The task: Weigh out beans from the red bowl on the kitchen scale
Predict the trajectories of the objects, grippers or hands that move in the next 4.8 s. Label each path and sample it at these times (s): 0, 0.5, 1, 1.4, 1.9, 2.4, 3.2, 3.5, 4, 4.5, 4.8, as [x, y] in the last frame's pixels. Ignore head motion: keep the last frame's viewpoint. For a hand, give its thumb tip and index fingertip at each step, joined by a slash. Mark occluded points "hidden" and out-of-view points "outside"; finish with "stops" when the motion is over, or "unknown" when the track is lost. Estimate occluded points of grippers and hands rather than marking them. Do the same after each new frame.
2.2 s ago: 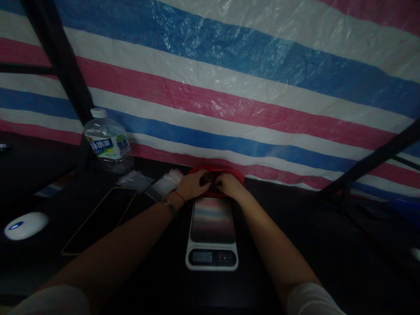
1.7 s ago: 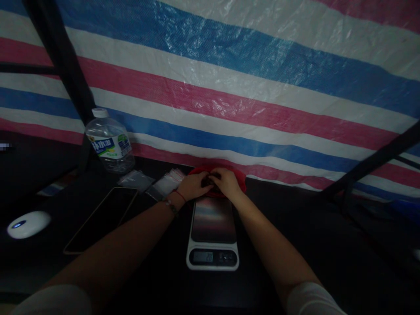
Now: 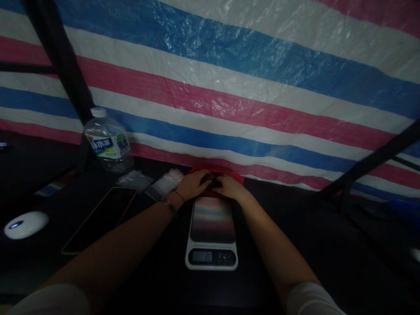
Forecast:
small clear plastic cup: [207, 179] [208, 179] [208, 180] [207, 181] [205, 176] [207, 179] [207, 180] [207, 180] [206, 179] [206, 178] [211, 189]
left hand: [210, 182]/[211, 176] [210, 182]/[212, 175] [212, 186]/[213, 172] [213, 187]/[214, 178] [208, 181]/[207, 172] [211, 186]/[209, 178] [211, 186]/[211, 177] [211, 186]/[211, 177] [211, 186]/[211, 171] [209, 185]/[211, 170] [214, 199]/[221, 183]
right hand: [213, 189]/[212, 182] [219, 182]/[216, 181] [216, 175]/[211, 172] [211, 176]/[211, 176] [220, 172]/[216, 173] [216, 175]/[211, 175] [216, 176]/[212, 175] [217, 173]/[213, 173] [216, 174]/[213, 176] [218, 170]/[214, 173] [222, 174]/[218, 178]

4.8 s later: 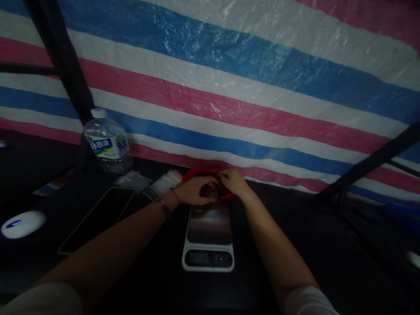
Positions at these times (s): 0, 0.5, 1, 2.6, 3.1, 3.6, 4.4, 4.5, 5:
small clear plastic cup: [209, 191] [216, 199] [217, 215] stops
small clear plastic lid: hidden hidden hidden [177, 176] [176, 177] [175, 177] [176, 177] [183, 181] [200, 194]
left hand: [212, 201]/[219, 185] [218, 202]/[225, 194] [201, 183]/[202, 185] [182, 180]/[174, 176] [180, 183]/[172, 173] [179, 183]/[172, 170] [184, 180]/[179, 162] [191, 186]/[190, 165] [204, 198]/[207, 180]
right hand: [220, 176]/[216, 180] [220, 187]/[216, 189] [217, 193]/[219, 183] [221, 187]/[217, 188] [222, 196]/[219, 197] [218, 208]/[213, 211] [214, 182]/[208, 182] [209, 182]/[204, 183] [203, 191]/[197, 196]

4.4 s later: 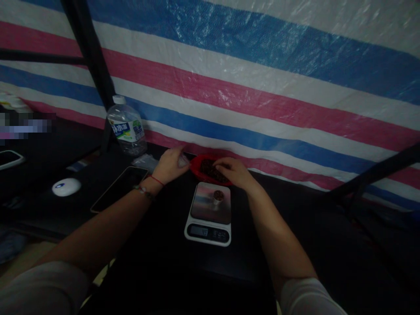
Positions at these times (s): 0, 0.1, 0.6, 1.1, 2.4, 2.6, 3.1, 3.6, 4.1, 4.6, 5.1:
small clear plastic lid: [183, 161] [190, 165] [203, 177] [203, 176] [198, 172] stops
left hand: [190, 165]/[186, 148] [196, 170]/[196, 151] [207, 181]/[211, 165] [208, 183]/[210, 162] [202, 179]/[203, 166] stops
right hand: [217, 167]/[212, 167] [212, 166]/[208, 167] [206, 175]/[201, 179] [204, 179]/[202, 173] [226, 176]/[222, 174] [222, 184]/[218, 182] [221, 197]/[216, 193] [221, 195]/[216, 192] [228, 181]/[222, 183] [224, 178]/[222, 175] [220, 174]/[217, 169]

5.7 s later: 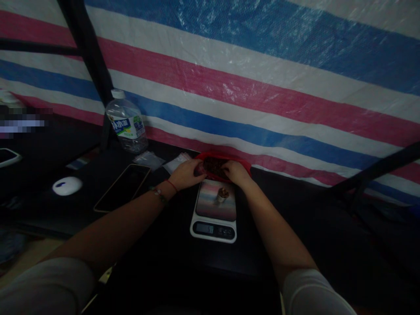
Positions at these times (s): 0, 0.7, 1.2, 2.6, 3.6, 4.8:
small clear plastic cup: [223, 195] [223, 195] [223, 195] [221, 168] [215, 167] [216, 189]
right hand: [225, 171]/[219, 170] [226, 192]/[223, 190] [226, 183]/[223, 183] [217, 175]/[210, 161] [216, 173]/[210, 155] unknown

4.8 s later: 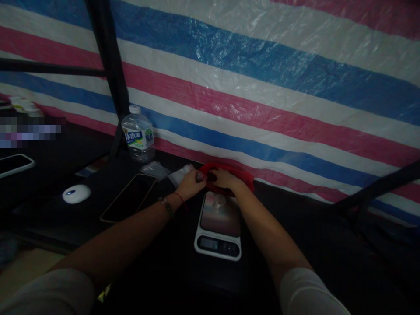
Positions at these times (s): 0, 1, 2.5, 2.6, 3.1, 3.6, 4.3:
small clear plastic cup: [220, 201] [220, 201] [217, 201] [217, 201] [209, 179] stops
left hand: [205, 181]/[203, 177] [205, 180]/[205, 175] [219, 207]/[221, 200] [219, 207]/[221, 200] [211, 185]/[214, 175] [216, 183]/[216, 178] [214, 181]/[214, 177]

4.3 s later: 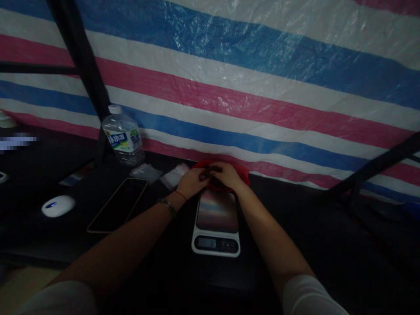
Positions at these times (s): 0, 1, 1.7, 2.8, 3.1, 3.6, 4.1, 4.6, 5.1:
small clear plastic cup: [205, 175] [201, 173] [205, 177] [202, 175] [204, 178] [204, 177] [209, 173] [219, 197] [220, 205]
left hand: [209, 179]/[209, 174] [206, 177]/[205, 170] [209, 181]/[210, 175] [207, 181]/[205, 172] [210, 182]/[209, 175] [209, 182]/[208, 173] [208, 180]/[208, 170] [200, 185]/[200, 186] [199, 191]/[202, 193]

